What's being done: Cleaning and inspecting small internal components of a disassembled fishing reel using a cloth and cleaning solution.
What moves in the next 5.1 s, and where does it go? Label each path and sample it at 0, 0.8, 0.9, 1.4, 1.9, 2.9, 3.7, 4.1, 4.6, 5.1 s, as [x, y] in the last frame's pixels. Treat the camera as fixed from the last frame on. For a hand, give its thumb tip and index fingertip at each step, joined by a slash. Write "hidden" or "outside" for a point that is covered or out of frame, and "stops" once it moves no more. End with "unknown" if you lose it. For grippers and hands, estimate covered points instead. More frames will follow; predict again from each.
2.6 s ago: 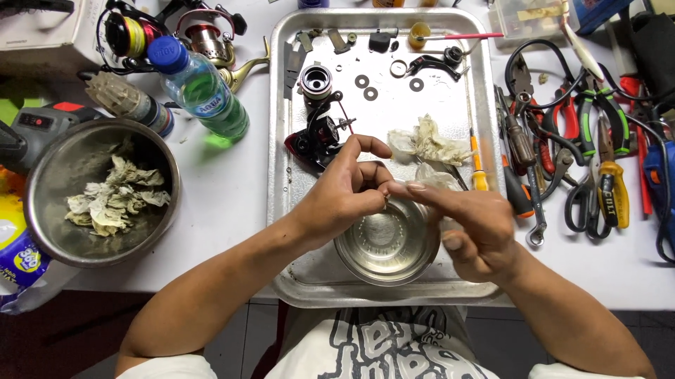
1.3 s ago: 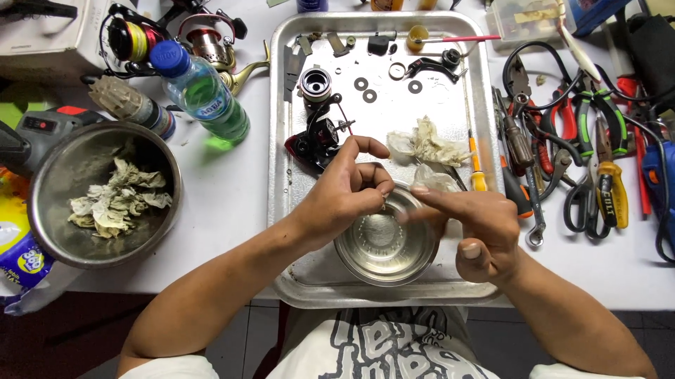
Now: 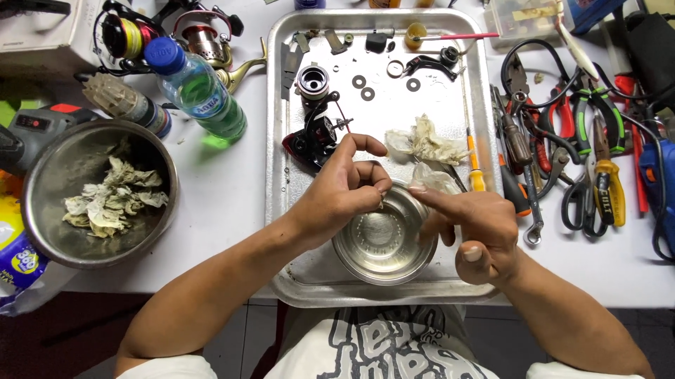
right hand: [470, 250]/[414, 186] [458, 256]/[412, 174] [456, 260]/[409, 192] [462, 259]/[416, 182] [464, 252]/[413, 191] [471, 257]/[416, 192] [465, 267]/[409, 203] [467, 256]/[416, 184] [459, 262]/[402, 202] [455, 257]/[405, 186]

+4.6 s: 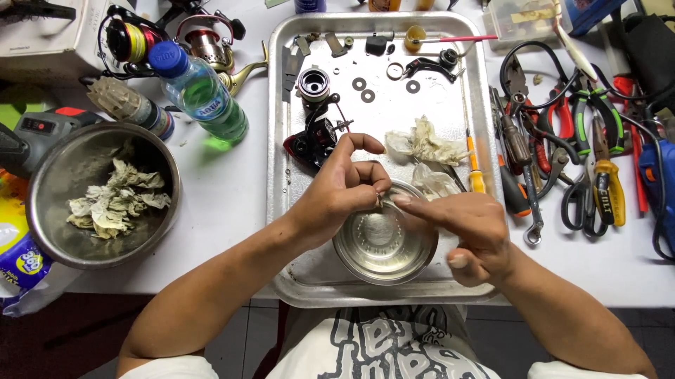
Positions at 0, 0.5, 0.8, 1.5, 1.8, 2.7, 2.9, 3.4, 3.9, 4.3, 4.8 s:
right hand: [458, 260]/[401, 202] [453, 255]/[404, 186] [456, 253]/[405, 186] [454, 263]/[403, 196] [452, 266]/[401, 197] [458, 271]/[406, 202] [443, 275]/[398, 183] [462, 265]/[415, 189] [466, 276]/[411, 199] [468, 279]/[413, 192] [460, 284]/[409, 189]

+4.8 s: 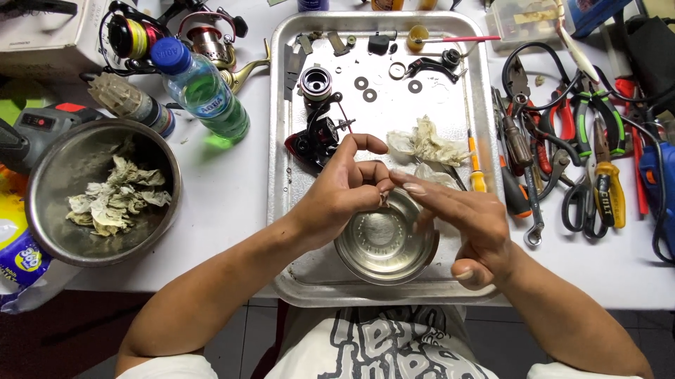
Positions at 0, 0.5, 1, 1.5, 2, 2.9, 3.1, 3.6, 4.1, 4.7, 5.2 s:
small metal ball bearing: [383, 197] [381, 197] [380, 196] [382, 197] [383, 198] [381, 197] [381, 197] [403, 195] hidden hidden hidden
left hand: [375, 203]/[386, 151] [375, 202]/[382, 150] [375, 200]/[382, 149] [375, 202]/[382, 151] [375, 201]/[384, 150] [374, 202]/[381, 148] [374, 202]/[382, 148] [397, 202]/[391, 148] [383, 161]/[369, 144] [382, 161]/[381, 158] [381, 161]/[380, 156]
right hand: [462, 284]/[410, 188] [468, 280]/[410, 195] [459, 279]/[405, 200] [445, 281]/[410, 182] [462, 261]/[415, 185] [469, 261]/[413, 192] [464, 261]/[411, 193] [410, 197]/[404, 194] [375, 234]/[391, 233] [375, 231]/[380, 232] [372, 224]/[375, 225]

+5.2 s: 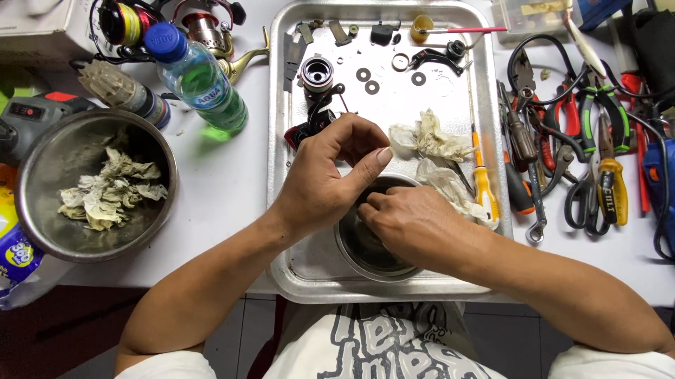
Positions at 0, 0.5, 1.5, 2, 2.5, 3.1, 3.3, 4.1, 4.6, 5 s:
small metal ball bearing: hidden [399, 203] [392, 185] [384, 184] stops
left hand: [388, 154]/[386, 149] [403, 187]/[402, 165] [389, 194]/[392, 144] [378, 186]/[378, 139] [385, 186]/[382, 144] [381, 189]/[385, 138] stops
right hand: [375, 219]/[377, 219] [406, 215]/[404, 202] [421, 208]/[417, 184] [435, 217]/[419, 182] [427, 221]/[411, 183] [439, 223]/[407, 186] [434, 227]/[402, 177] [435, 233]/[405, 173] [461, 226]/[417, 176] [445, 226]/[403, 176]

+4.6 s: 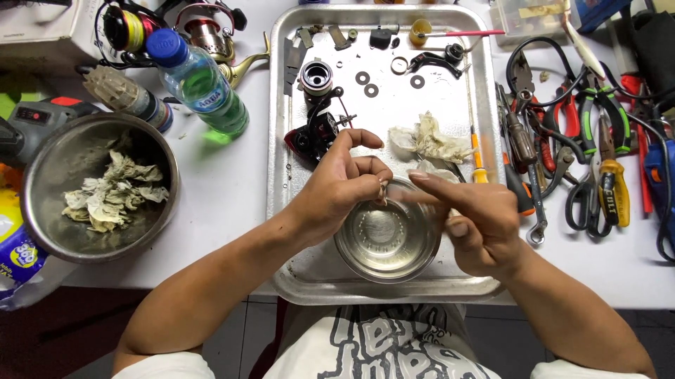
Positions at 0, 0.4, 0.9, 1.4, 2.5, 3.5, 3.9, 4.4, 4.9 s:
small metal ball bearing: [383, 188] [381, 190] [383, 190] [384, 188] [380, 186] [411, 190] hidden hidden hidden
crumpled white tissue: [438, 175] [438, 175] [438, 175] [438, 175] [438, 175] [425, 179] [414, 194] [420, 184] [420, 196]
left hand: [377, 190]/[379, 145] [378, 191]/[381, 144] [381, 189]/[381, 143] [380, 188]/[380, 143] [376, 183]/[375, 144] [405, 200]/[396, 157] [397, 184]/[383, 143] [407, 193]/[400, 147] [396, 188]/[411, 182]
right hand: [457, 228]/[414, 178] [441, 228]/[400, 178] [436, 237]/[402, 174] [451, 236]/[412, 167] [453, 144]/[463, 122] [431, 184]/[429, 175] [423, 207]/[411, 169] [423, 179]/[424, 170] [425, 189]/[411, 179]

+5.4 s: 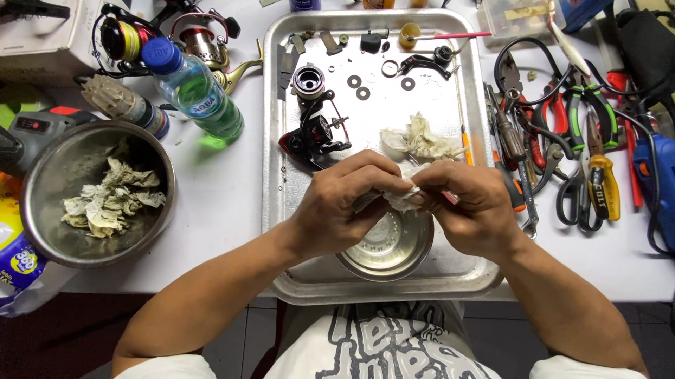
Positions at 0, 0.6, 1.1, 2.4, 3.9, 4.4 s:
crumpled white tissue: [405, 197] [400, 175] [401, 179] [396, 186] [403, 174] [394, 183]
left hand: [392, 199]/[407, 184] [379, 178]/[387, 155] [394, 189]/[400, 180] [399, 190]/[392, 186] [400, 180]/[400, 167] [387, 192]/[392, 175]
right hand: [417, 193]/[410, 187] [419, 187]/[418, 173] [409, 183]/[417, 147] [399, 192]/[404, 190] [404, 175]/[402, 178] [397, 184]/[393, 177]

